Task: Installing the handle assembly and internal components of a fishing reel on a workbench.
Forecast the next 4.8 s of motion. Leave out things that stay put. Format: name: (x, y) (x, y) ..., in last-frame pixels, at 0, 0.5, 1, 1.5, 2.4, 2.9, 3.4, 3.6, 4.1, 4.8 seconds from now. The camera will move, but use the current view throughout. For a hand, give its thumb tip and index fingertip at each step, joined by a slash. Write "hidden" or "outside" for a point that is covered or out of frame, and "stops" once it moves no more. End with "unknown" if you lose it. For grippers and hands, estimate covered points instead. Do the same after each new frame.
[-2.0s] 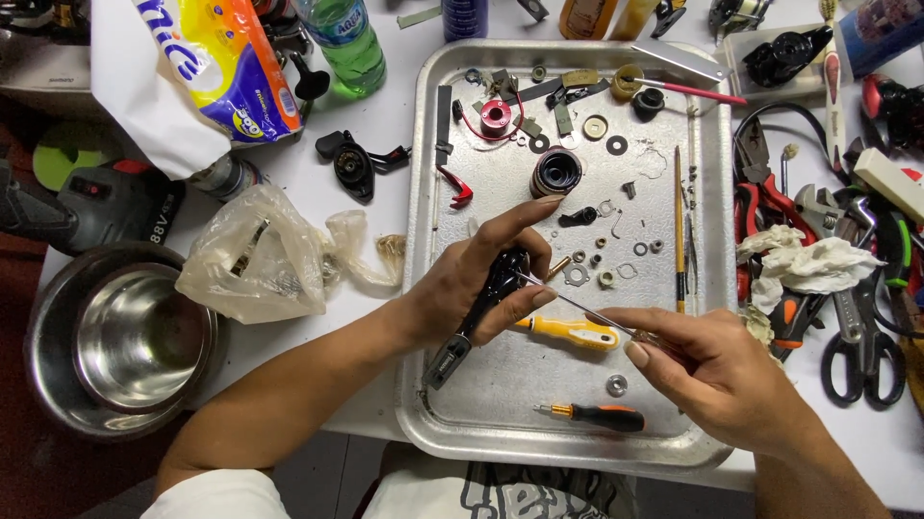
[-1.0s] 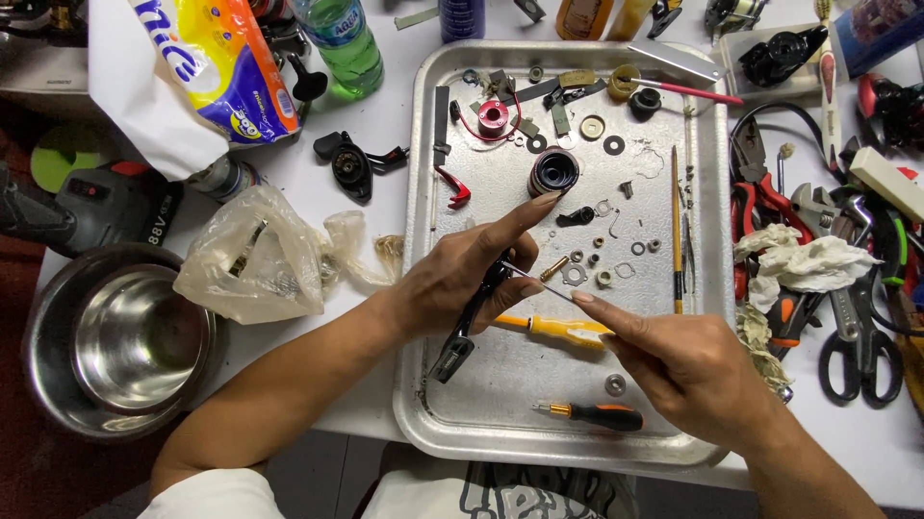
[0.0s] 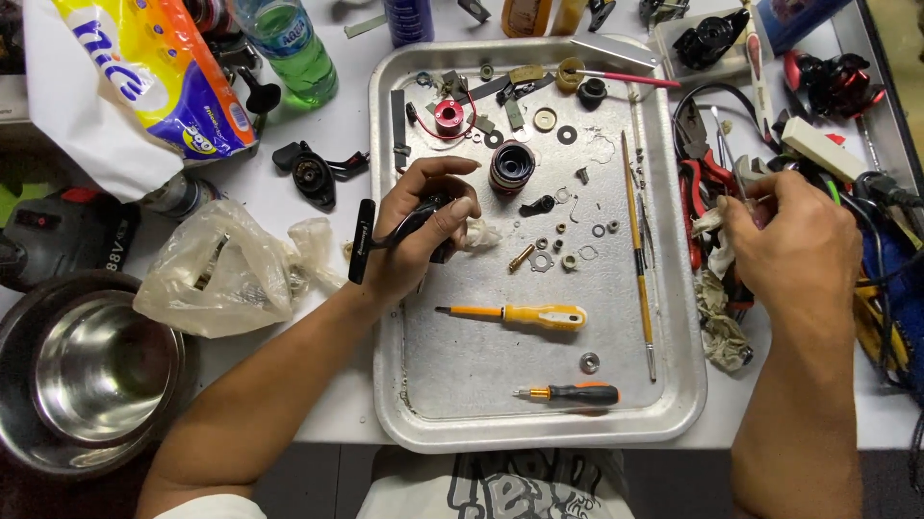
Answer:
black fishing reel body: (416, 221) (404, 220) (417, 231) (456, 266) (494, 336) (491, 367) (481, 318) (486, 324) (488, 332) (488, 325)
yellow screwdriver handle: (546, 316) (546, 316) (579, 303) (593, 305) (554, 312) (557, 365) (523, 280) (526, 289) (528, 296) (524, 286)
orange screwdriver shaft: (469, 310) (469, 310) (498, 283) (546, 247) (601, 254) (828, 178) (573, 277) (562, 293) (539, 312) (554, 291)
left hand: (467, 205)/(474, 170) (455, 206)/(467, 167) (469, 218)/(483, 209) (511, 269)/(524, 229) (566, 336)/(544, 332) (562, 379)/(538, 385) (525, 298)/(513, 280) (522, 302)/(507, 282) (526, 299)/(502, 288) (536, 303)/(519, 282)
right hand: (725, 198)/(752, 197) (628, 234)/(656, 211) (568, 321)/(555, 288) (577, 288)/(551, 277) (588, 277)/(578, 274) (805, 178)/(771, 215) (614, 291)/(603, 264) (600, 298)/(590, 276) (567, 317)/(570, 290) (583, 320)/(581, 267)

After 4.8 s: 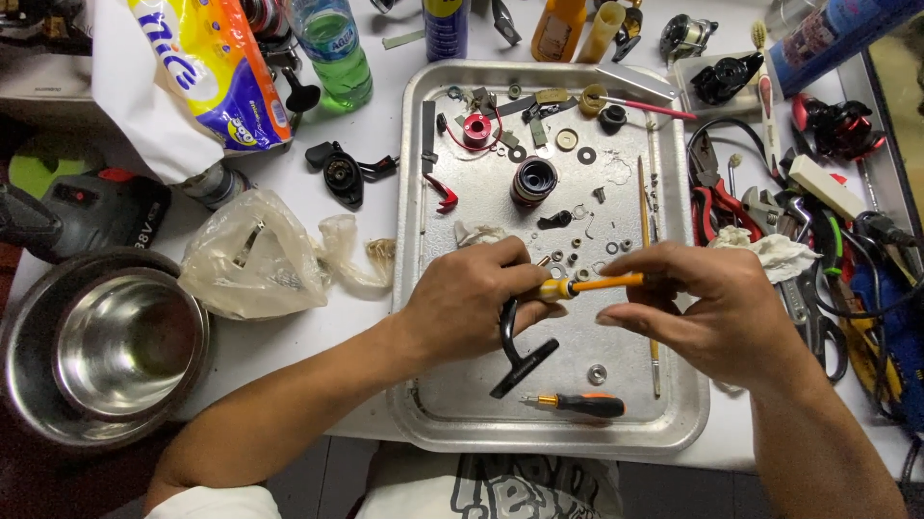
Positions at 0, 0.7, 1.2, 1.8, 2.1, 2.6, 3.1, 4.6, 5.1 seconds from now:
black fishing reel body: (510, 326) (462, 245) (472, 263) (477, 275) (480, 278) (476, 290) (479, 291) (471, 285) (466, 284)
yellow screwdriver handle: (547, 291) (624, 305) (600, 319) (595, 325) (592, 325) (590, 329) (595, 323) (594, 311) (615, 312)
orange screwdriver shaft: (606, 283) (585, 242) (539, 279) (537, 287) (536, 289) (535, 299) (538, 296) (538, 281) (541, 278)
left hand: (558, 308)/(542, 287) (513, 259)/(521, 208) (517, 269)/(537, 233) (535, 295)/(531, 236) (537, 289)/(526, 231) (530, 297)/(529, 240) (527, 292)/(533, 242) (534, 286)/(522, 266) (532, 276)/(524, 265)
right hand: (604, 326)/(605, 276) (602, 317)/(583, 262) (582, 324)/(561, 297) (585, 322)/(556, 311) (584, 328)/(555, 310) (577, 336)/(552, 315) (574, 334)/(560, 299) (578, 321)/(566, 282) (604, 322)/(592, 271)

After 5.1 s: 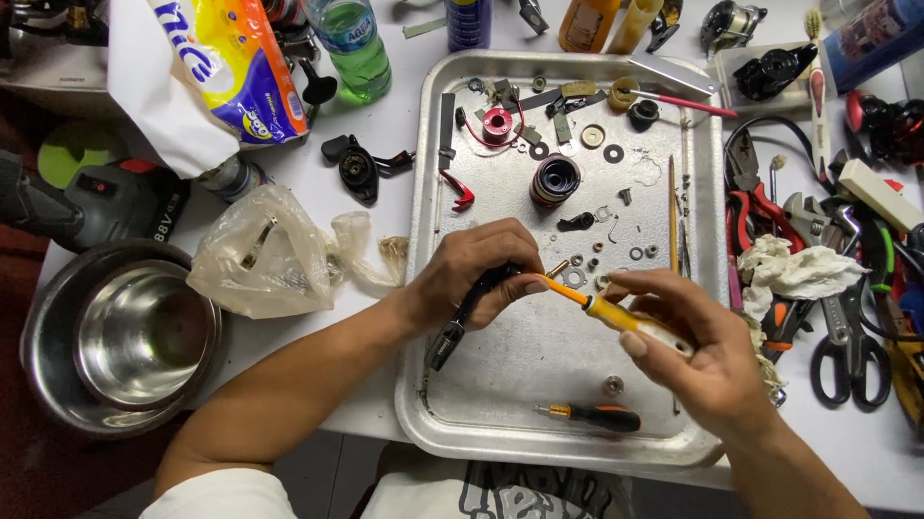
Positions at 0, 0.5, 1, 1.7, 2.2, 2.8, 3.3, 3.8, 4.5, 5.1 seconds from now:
left hand: (548, 287)/(540, 274) (551, 298)/(548, 272) (550, 285)/(545, 273) (547, 285)/(557, 243) (547, 295)/(545, 227) (543, 291)/(532, 216) (544, 288)/(536, 227) (548, 293)/(540, 250) (543, 279)/(535, 269) (544, 283)/(538, 267)
right hand: (623, 338)/(613, 281) (602, 338)/(588, 293) (610, 337)/(610, 281) (624, 305)/(605, 284) (596, 340)/(589, 284) (610, 333)/(598, 291) (605, 334)/(594, 293) (602, 315)/(600, 288) (613, 326)/(588, 301) (613, 330)/(588, 300)

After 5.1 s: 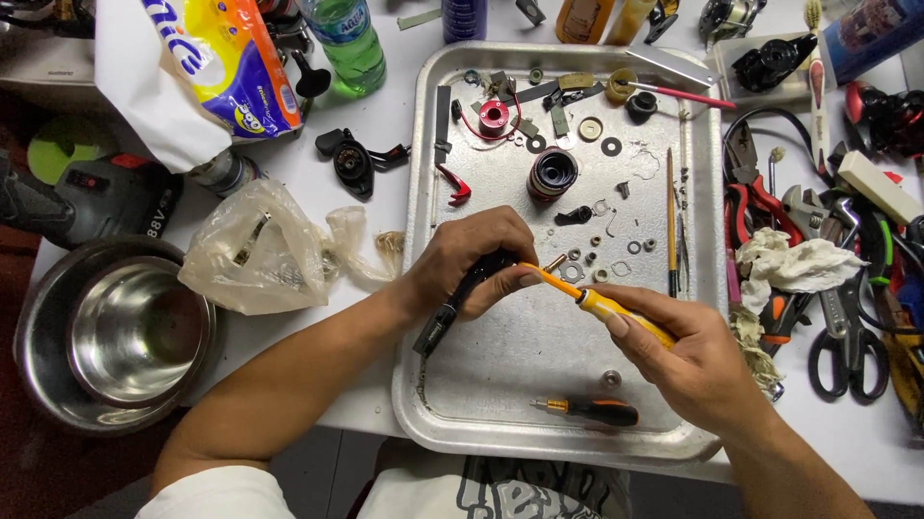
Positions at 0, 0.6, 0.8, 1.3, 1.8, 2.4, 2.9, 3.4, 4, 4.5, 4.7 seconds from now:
left hand: (540, 277)/(534, 261) (539, 276)/(536, 237) (539, 277)/(535, 230) (538, 276)/(533, 223) (537, 281)/(535, 233) (537, 272)/(532, 262) (538, 279)/(537, 257) (536, 284)/(530, 234) (537, 272)/(531, 262) (541, 269)/(541, 249) (540, 270)/(542, 248)
right hand: (610, 324)/(585, 294) (611, 323)/(587, 297) (612, 321)/(587, 294) (615, 319)/(588, 291) (603, 325)/(591, 282) (623, 316)/(588, 286) (617, 319)/(589, 300) (605, 327)/(590, 291) (613, 326)/(605, 272) (620, 318)/(589, 293) (618, 317)/(588, 293)

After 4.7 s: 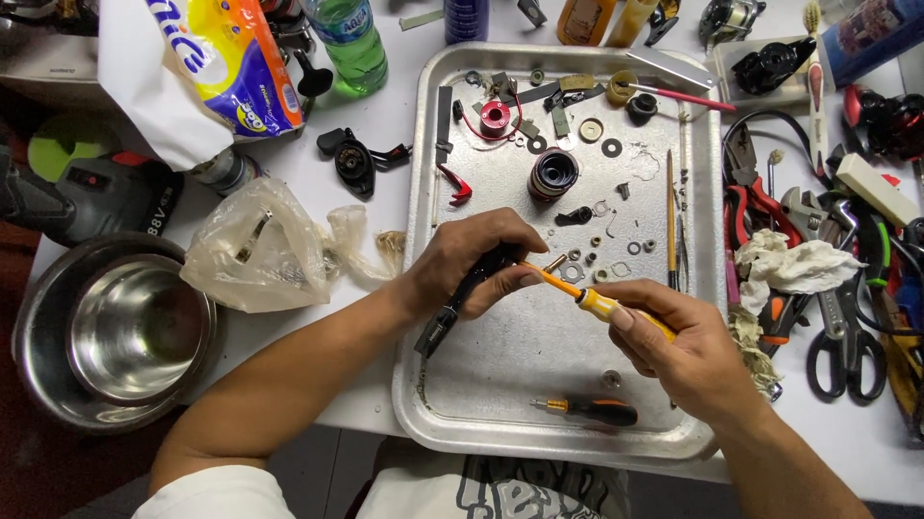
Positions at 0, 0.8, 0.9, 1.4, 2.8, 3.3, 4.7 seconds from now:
yellow screwdriver handle: (627, 317) (614, 311) (608, 321) (623, 320) (631, 313) stops
left hand: (541, 268)/(544, 246) (540, 273)/(532, 261) (541, 269)/(536, 264) (546, 272)/(541, 268) (541, 274)/(535, 261) stops
right hand: (619, 316)/(589, 292) (615, 321)/(593, 289) (615, 313)/(581, 301) (618, 315)/(589, 303) (623, 311)/(597, 296) (614, 303)/(598, 282) (610, 313)/(617, 276)

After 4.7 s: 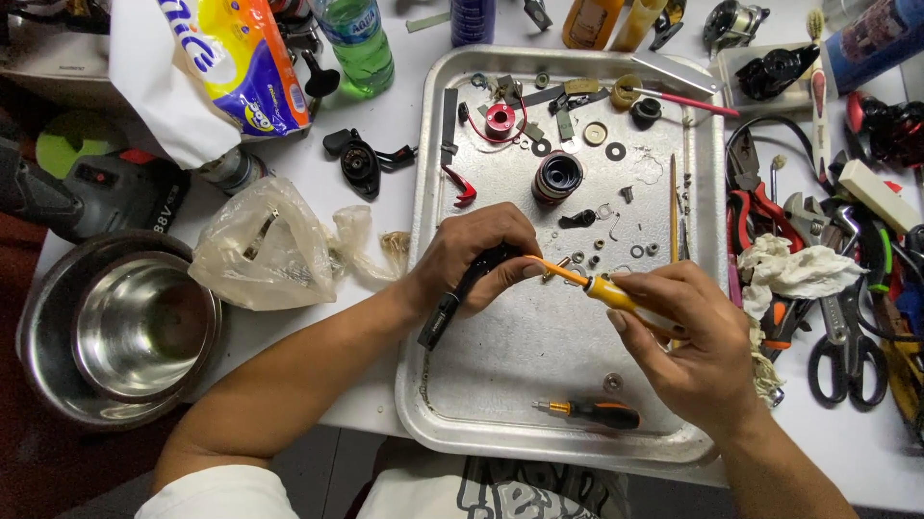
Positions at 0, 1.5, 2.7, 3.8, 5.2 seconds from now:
right hand: (614, 314)/(621, 277) (635, 301)/(615, 304) (618, 320)/(653, 264) (619, 313)/(624, 298) (613, 320)/(610, 291)

